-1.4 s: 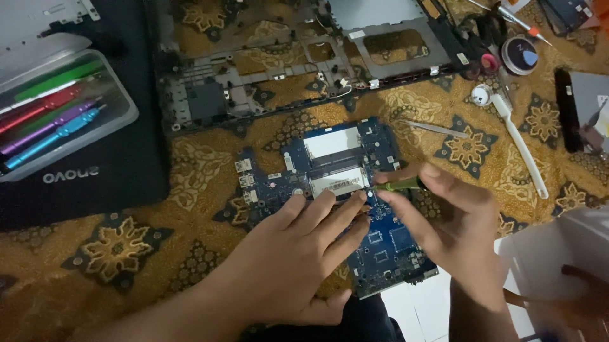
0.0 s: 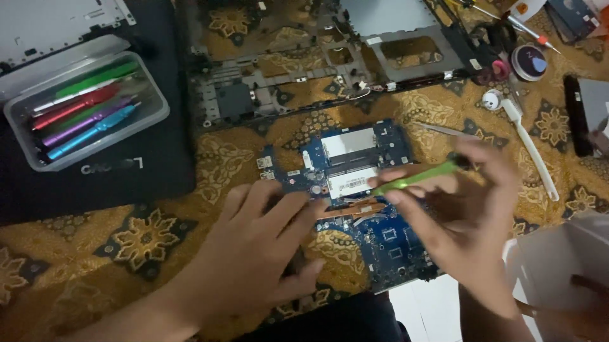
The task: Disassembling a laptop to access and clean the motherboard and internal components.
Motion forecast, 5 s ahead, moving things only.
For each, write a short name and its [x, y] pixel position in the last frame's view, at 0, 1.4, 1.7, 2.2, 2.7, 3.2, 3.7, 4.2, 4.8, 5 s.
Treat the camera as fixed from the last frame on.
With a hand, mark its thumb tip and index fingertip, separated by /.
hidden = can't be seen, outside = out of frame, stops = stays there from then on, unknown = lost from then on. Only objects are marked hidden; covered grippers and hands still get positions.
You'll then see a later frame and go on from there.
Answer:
lime green precision screwdriver: [419, 177] [377, 181] [372, 184] [369, 187] [364, 198] [365, 210] [361, 196] [358, 194] [380, 187] [380, 187]
left hand: [320, 262]/[322, 210] [325, 273]/[332, 210] [324, 275]/[331, 210] [325, 275]/[330, 210] [327, 273]/[333, 215] stops
right hand: [388, 199]/[451, 142] [368, 205]/[399, 153] [361, 207]/[387, 161] [358, 205]/[390, 154] [358, 212]/[385, 173] [367, 225]/[377, 198] [359, 215]/[369, 173] [354, 210]/[359, 174] [361, 207]/[373, 166] [365, 207]/[383, 146]

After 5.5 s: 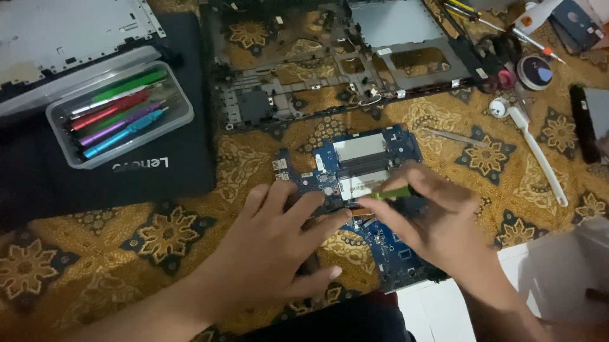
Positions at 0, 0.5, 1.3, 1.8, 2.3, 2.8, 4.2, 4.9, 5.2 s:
lime green precision screwdriver: [392, 193] [383, 187] [382, 194] [372, 192] [376, 197] [378, 189] [494, 164] [488, 176] [488, 176]
blue laptop motherboard with copper heat pipe: [362, 205] [362, 205] [362, 205] [362, 205] [362, 205] [362, 205] [362, 205] [365, 212] [367, 223]
left hand: [341, 270]/[346, 215] [340, 271]/[348, 214] [341, 271]/[350, 213] [342, 273]/[348, 213] [341, 273]/[347, 214] [341, 272]/[347, 213] [329, 236]/[315, 216] [324, 231]/[317, 220] [323, 236]/[319, 223]
right hand: [368, 211]/[418, 156] [369, 204]/[406, 147] [376, 211]/[398, 163] [356, 208]/[366, 193] [360, 212]/[365, 185] [376, 213]/[390, 156] [470, 183]/[503, 159] [431, 218]/[445, 195] [440, 228]/[446, 221]

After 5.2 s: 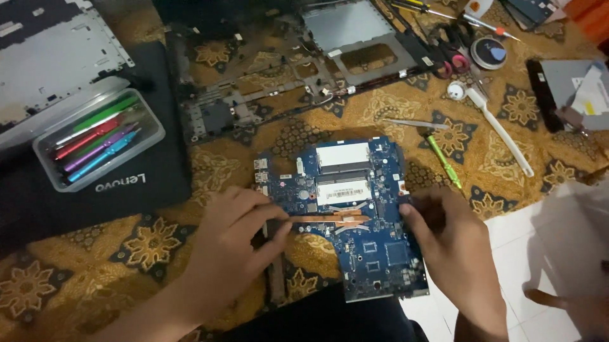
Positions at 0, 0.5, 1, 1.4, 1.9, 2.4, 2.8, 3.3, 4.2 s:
blue laptop motherboard with copper heat pipe: [339, 214] [365, 239] [372, 247] [372, 244] [379, 254] [329, 320] [341, 306] [336, 281] outside
left hand: [291, 228]/[287, 217] [300, 238]/[297, 225] [300, 233]/[296, 218] [298, 236]/[294, 222] [279, 255]/[270, 237] [199, 285]/[161, 261] [210, 261]/[181, 269] [189, 301]/[223, 267] outside
right hand: [407, 210]/[413, 203] [428, 254]/[437, 230] [431, 290]/[452, 240] [438, 279]/[446, 234] [453, 287]/[477, 249] [475, 322]/[463, 305] [478, 316]/[448, 295] [474, 268]/[443, 220] [343, 119]/[327, 119]

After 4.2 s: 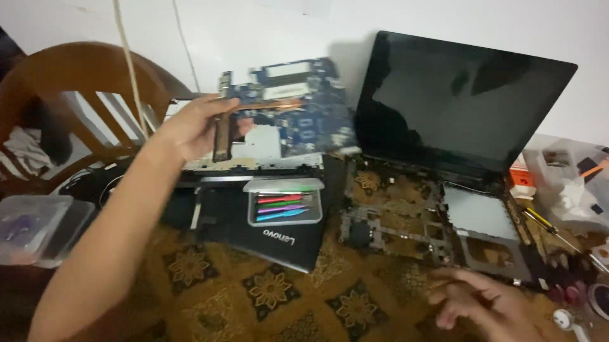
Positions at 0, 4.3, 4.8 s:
blue laptop motherboard with copper heat pipe: [281, 106] [334, 118] [334, 118]
right hand: [449, 287]/[432, 275] outside outside

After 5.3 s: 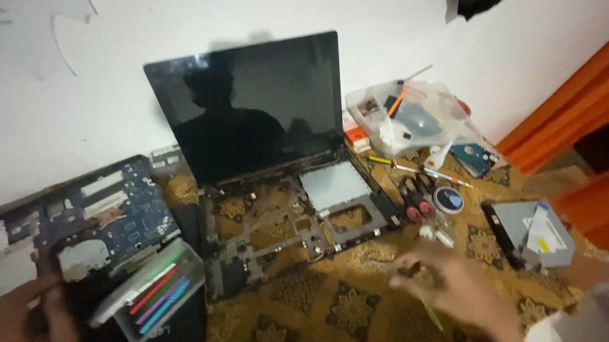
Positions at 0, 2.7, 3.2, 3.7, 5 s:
small circuit board with ribbon cable: [530, 256] [530, 256] [525, 255] [420, 257] [324, 231]
right hand: [396, 282]/[395, 271] [524, 262]/[550, 244] [529, 262]/[553, 254] [458, 292]/[477, 224] [345, 208]/[340, 195]

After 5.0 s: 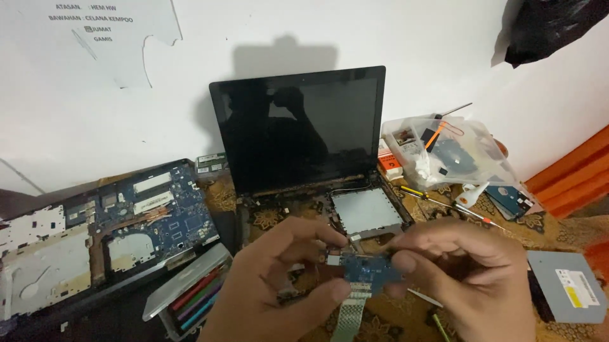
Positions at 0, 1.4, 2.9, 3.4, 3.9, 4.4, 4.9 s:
small circuit board with ribbon cable: [364, 268] [316, 201] [263, 266] [268, 257] [271, 250] [273, 248] [209, 242]
metal tweezers: hidden [425, 294] [309, 246] [307, 238] [314, 232] [316, 228] [335, 239]
left hand: [350, 274]/[347, 242] [303, 203]/[312, 192] [255, 269]/[263, 258] [262, 262]/[267, 248] [271, 253]/[279, 241] [273, 255]/[277, 242] [207, 260]/[211, 244]
right hand: [395, 256]/[391, 243] [462, 329]/[458, 309] [322, 274]/[314, 250] [322, 264]/[315, 238] [329, 249]/[321, 230] [332, 240]/[327, 228] [332, 250]/[332, 226]

